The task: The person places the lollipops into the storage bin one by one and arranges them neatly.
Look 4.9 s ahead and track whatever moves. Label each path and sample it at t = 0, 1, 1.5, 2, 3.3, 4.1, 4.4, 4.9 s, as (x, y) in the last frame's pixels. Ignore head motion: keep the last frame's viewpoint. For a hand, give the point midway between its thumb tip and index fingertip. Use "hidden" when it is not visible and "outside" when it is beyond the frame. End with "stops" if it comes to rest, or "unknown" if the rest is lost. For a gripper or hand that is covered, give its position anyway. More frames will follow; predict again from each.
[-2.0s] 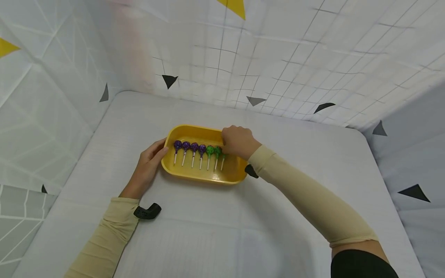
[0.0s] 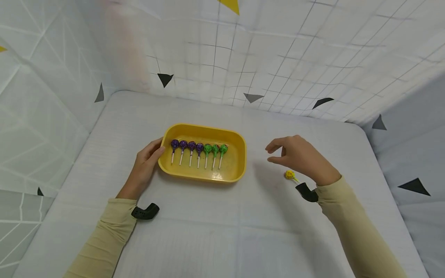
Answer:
yellow lollipop: (291, 177) (291, 177) (290, 176) (290, 176) (288, 179) (283, 174) (279, 170) (271, 161)
right hand: (272, 158) (289, 173) (293, 175) (295, 176) (291, 177) (287, 172) (284, 167) (273, 159)

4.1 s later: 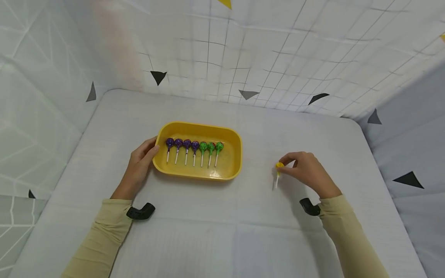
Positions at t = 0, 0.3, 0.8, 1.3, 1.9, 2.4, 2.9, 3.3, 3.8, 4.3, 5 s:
yellow lollipop: (279, 171) (275, 167) (266, 158) (253, 148) (235, 148) (229, 152) (228, 154) stops
right hand: (283, 169) (280, 164) (269, 155) (256, 146) (238, 145) (233, 148) (231, 147) (230, 143) (230, 143) (231, 144) (234, 146)

